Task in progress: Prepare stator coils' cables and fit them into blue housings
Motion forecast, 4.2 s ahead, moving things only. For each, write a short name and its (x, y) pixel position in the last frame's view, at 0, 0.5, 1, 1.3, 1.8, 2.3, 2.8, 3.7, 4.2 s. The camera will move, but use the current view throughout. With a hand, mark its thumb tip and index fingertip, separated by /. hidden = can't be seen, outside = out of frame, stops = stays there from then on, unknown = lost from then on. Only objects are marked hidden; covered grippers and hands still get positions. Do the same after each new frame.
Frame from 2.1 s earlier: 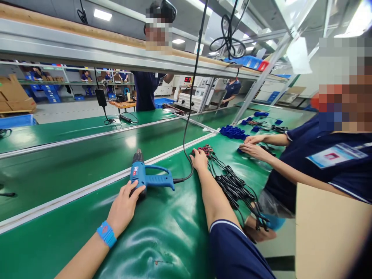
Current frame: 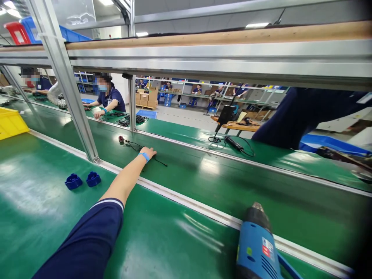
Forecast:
stator coil with black cable: (138, 148) (146, 153) (186, 230) (198, 252) (186, 241) outside outside outside outside
stator coil with black cable: (136, 146) (149, 152) (192, 225) (203, 248) (189, 235) outside outside outside outside
left hand: (156, 157)/(155, 153) (153, 158)/(153, 150) (188, 232)/(203, 227) (191, 250)/(206, 239) (162, 181)/(164, 175) (160, 208)/(167, 198) outside/(170, 258) outside outside

